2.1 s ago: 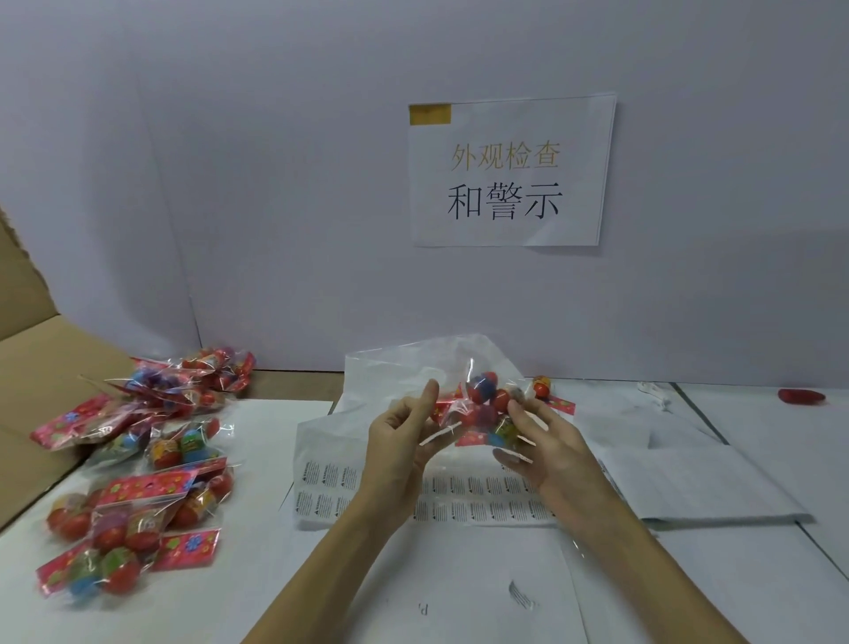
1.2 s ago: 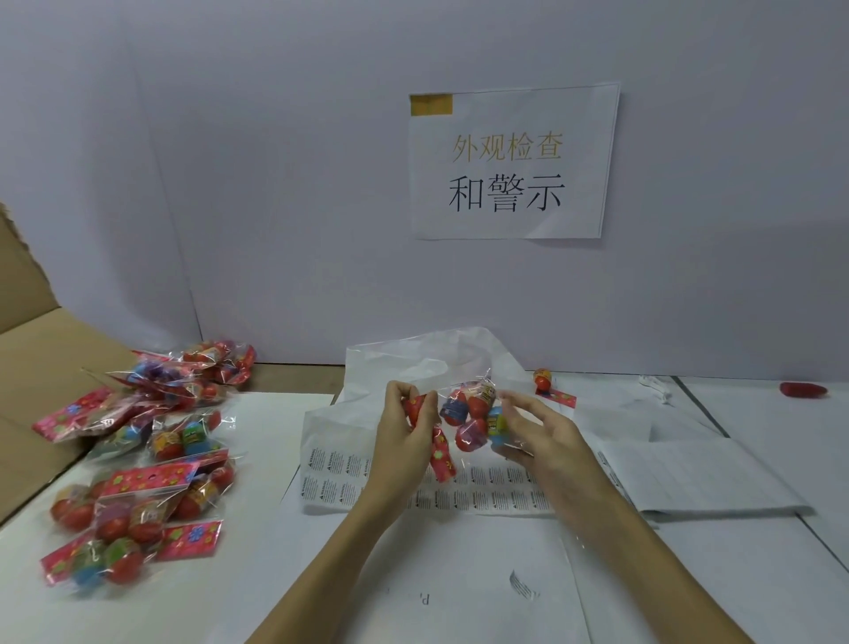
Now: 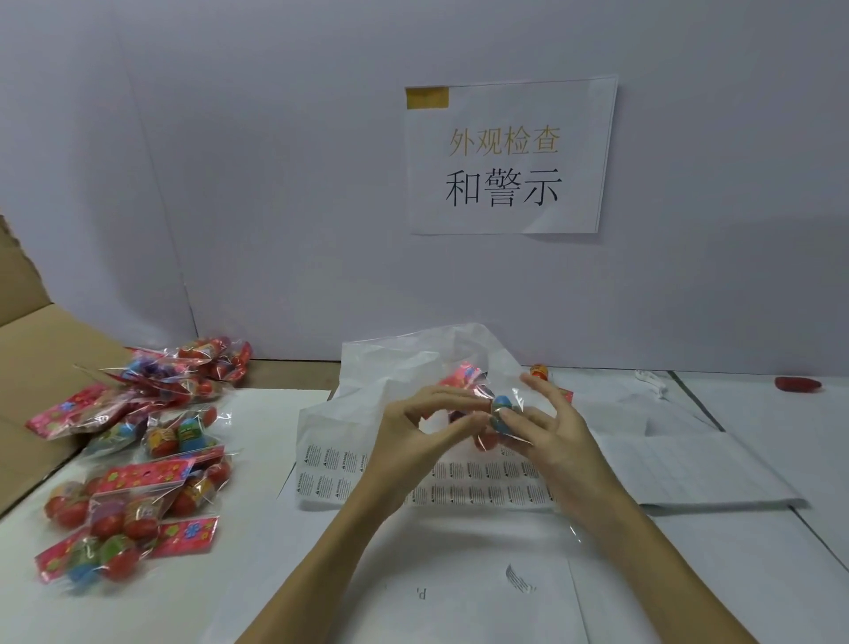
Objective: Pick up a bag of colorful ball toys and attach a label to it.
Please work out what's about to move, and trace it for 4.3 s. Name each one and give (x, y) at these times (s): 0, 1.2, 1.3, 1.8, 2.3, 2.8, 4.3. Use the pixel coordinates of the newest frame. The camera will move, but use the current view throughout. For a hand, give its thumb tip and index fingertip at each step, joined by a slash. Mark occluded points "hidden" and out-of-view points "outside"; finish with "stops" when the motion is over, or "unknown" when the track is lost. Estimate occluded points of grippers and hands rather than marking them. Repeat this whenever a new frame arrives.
clear bag of red, blue and purple ball toys with red header: (482, 406) (451, 405) (450, 400) (450, 399) (463, 436) (481, 434) (439, 383)
left hand: (483, 415)/(484, 400) (414, 372)/(426, 376) (410, 370)/(426, 382) (441, 388)/(452, 377) (477, 406)/(460, 404) (475, 420)/(478, 417) (466, 401)/(429, 350)
right hand: (500, 406)/(511, 377) (485, 433)/(478, 409) (485, 427)/(481, 397) (498, 404)/(478, 402) (483, 412)/(473, 403) (503, 398)/(491, 397) (494, 421)/(476, 401)

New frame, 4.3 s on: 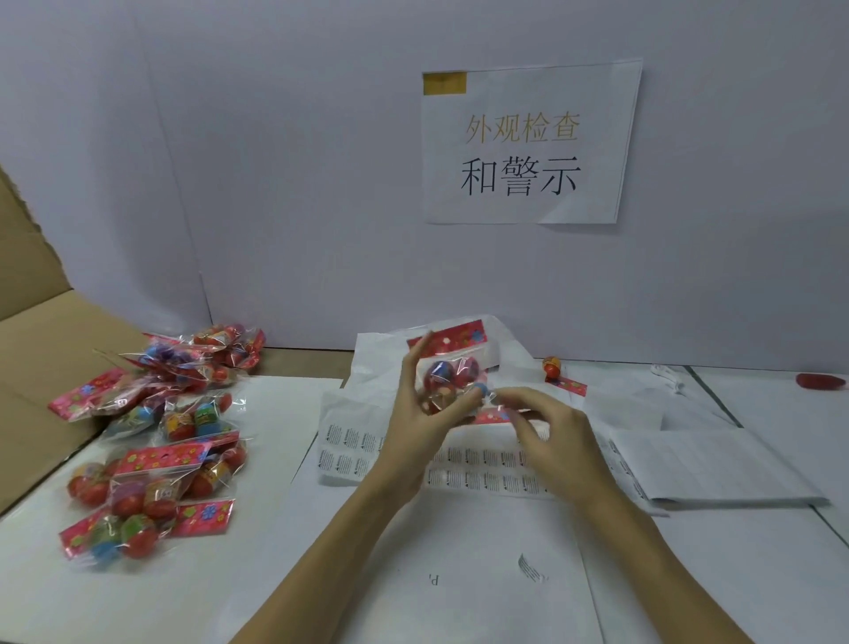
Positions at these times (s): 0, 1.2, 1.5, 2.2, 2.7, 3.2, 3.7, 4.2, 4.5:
clear bag of red, blue and purple ball toys with red header: (452, 373) (460, 391) (460, 391) (457, 389) (457, 390) (441, 363) (458, 369) (489, 383) (495, 397)
small white printed label: hidden hidden hidden hidden (489, 434) (511, 404) (490, 397) (518, 396) (516, 396)
white sheet of printed labels: (464, 465) (447, 476) stops
left hand: (480, 391)/(443, 340) (477, 419)/(475, 417) (478, 421)/(475, 420) (476, 423)/(472, 420) (477, 419)/(473, 419) (463, 389)/(469, 381) (473, 387)/(460, 347) (482, 386)/(471, 383) (474, 382)/(496, 392)
right hand: (507, 412)/(490, 391) (508, 430)/(490, 418) (510, 429)/(494, 424) (504, 419)/(502, 415) (495, 438)/(490, 433) (517, 395)/(518, 393) (498, 395)/(516, 364) (523, 390)/(516, 349) (512, 391)/(510, 345)

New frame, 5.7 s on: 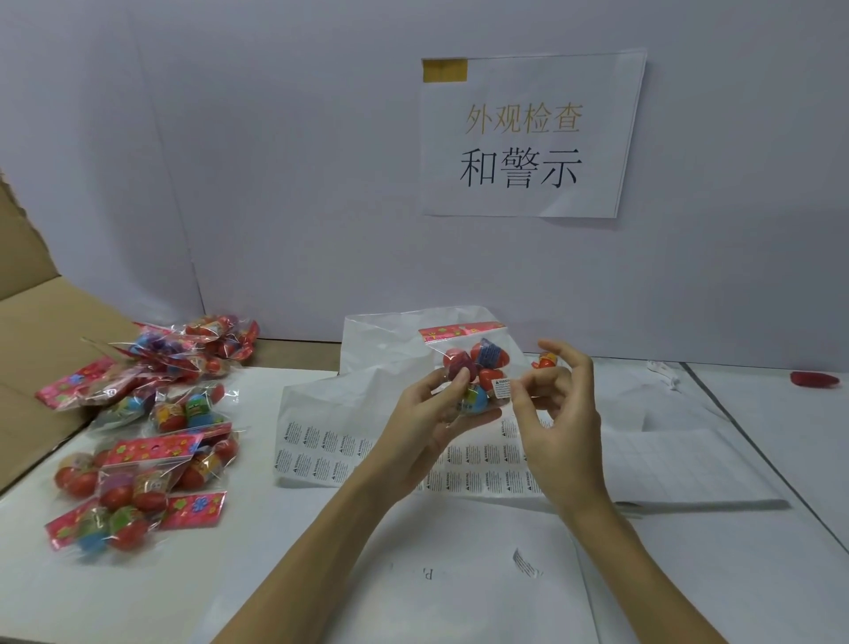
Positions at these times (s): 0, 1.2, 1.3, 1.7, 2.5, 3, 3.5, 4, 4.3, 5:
clear bag of red, blue and purple ball toys with red header: (472, 369) (464, 372) (464, 371) (473, 369) (467, 377) (496, 374) (551, 368) outside hidden hidden
left hand: (471, 370)/(484, 364) (482, 382)/(477, 363) (481, 383)/(476, 363) (465, 364)/(473, 359) (454, 365)/(464, 372) (461, 369)/(472, 354) (446, 366)/(455, 346) (455, 378)/(473, 403) (427, 373)/(430, 367) (277, 384)/(253, 396)
right hand: (510, 384)/(540, 344) (505, 381)/(488, 387) (513, 377)/(490, 384) (504, 384)/(493, 378) (462, 421)/(448, 406) (491, 393)/(503, 369) (569, 367)/(549, 368) (664, 349)/(623, 345) (475, 442)/(463, 441) (480, 444)/(466, 448)

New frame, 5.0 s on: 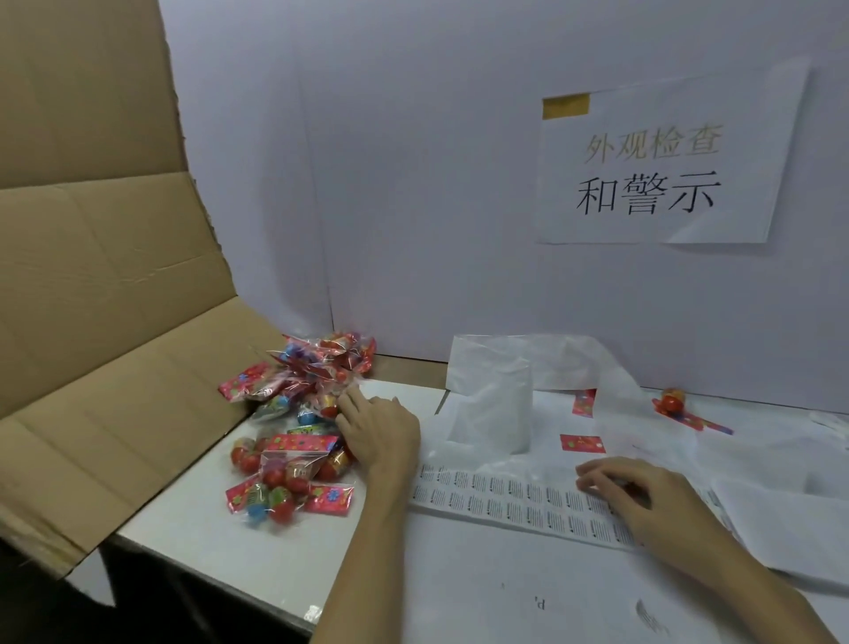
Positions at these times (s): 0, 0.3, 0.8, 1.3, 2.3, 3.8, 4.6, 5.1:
clear bag of orange, green and red ball toys with red header: (328, 406) (340, 403) (578, 400) (609, 450) (607, 450) (604, 467) (611, 409) (617, 446)
left hand: (395, 397)/(373, 406) (393, 399)/(377, 410) (587, 440)/(594, 434) (588, 416)/(566, 389) (556, 407)/(563, 400) (572, 415)/(582, 423) (589, 426)/(564, 399) (585, 417)/(583, 432)
right hand: (595, 480)/(579, 482) (597, 478)/(580, 485) (648, 423)/(613, 421) (621, 438)/(612, 422) (636, 430)/(617, 424) (644, 439)/(624, 445) (643, 422)/(654, 388) (645, 437)/(639, 427)

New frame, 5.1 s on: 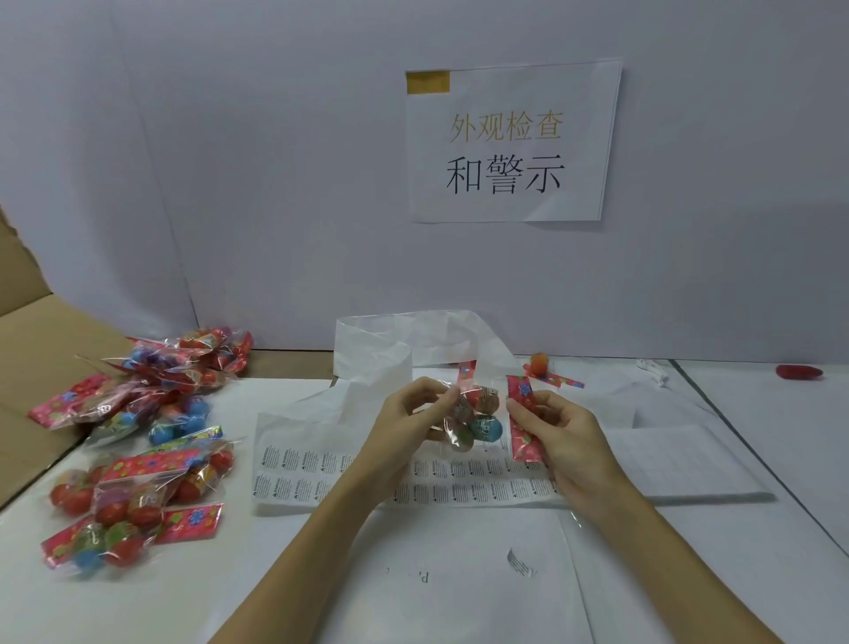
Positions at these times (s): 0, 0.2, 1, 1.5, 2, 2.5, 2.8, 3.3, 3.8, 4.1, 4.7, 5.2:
clear bag of orange, green and red ball toys with red header: (480, 414) (481, 413) (475, 402) (464, 396) (469, 389) (440, 371) (460, 392) stops
left hand: (459, 390)/(459, 404) (458, 391)/(458, 404) (461, 417)/(456, 400) (438, 373)/(472, 389) (463, 386)/(482, 392) (436, 391)/(451, 378) (476, 440)/(481, 411) (472, 440)/(474, 431) (470, 436)/(471, 433) (469, 429)/(472, 427) (460, 425)/(461, 425) (459, 424)/(457, 427)
right hand: (511, 401)/(508, 392) (515, 395)/(510, 384) (501, 407)/(497, 405) (501, 401)/(478, 395) (492, 408)/(499, 383) (501, 442)/(482, 418) (494, 444)/(478, 432) (497, 438)/(487, 428) (495, 440)/(480, 434) (494, 439)/(482, 431) (507, 443)/(483, 446) (519, 437)/(486, 443)

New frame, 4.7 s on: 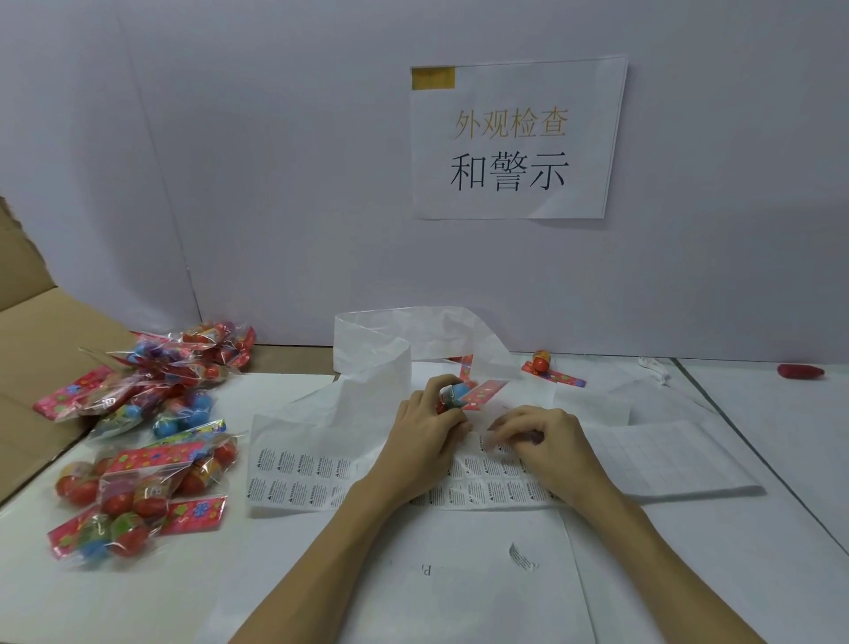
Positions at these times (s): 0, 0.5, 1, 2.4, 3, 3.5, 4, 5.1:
clear bag of orange, green and red ball toys with red header: (462, 396) (461, 394) (461, 394) (446, 372) (465, 372) (464, 372) (460, 378) (470, 411)
small white printed label: (488, 440) (488, 440) (488, 443) (496, 387) (490, 394) (486, 396) (483, 397) (495, 411)
left hand: (463, 421)/(464, 421) (461, 419)/(460, 423) (463, 421)/(460, 424) (459, 381)/(459, 359) (484, 389)/(483, 365) (486, 394)/(481, 373) (480, 395)/(477, 372) (440, 368)/(448, 370)
right hand: (509, 439)/(486, 442) (521, 433)/(489, 438) (523, 437)/(485, 436) (508, 393)/(504, 376) (499, 399)/(502, 384) (496, 400)/(497, 387) (511, 382)/(512, 373) (506, 396)/(491, 397)

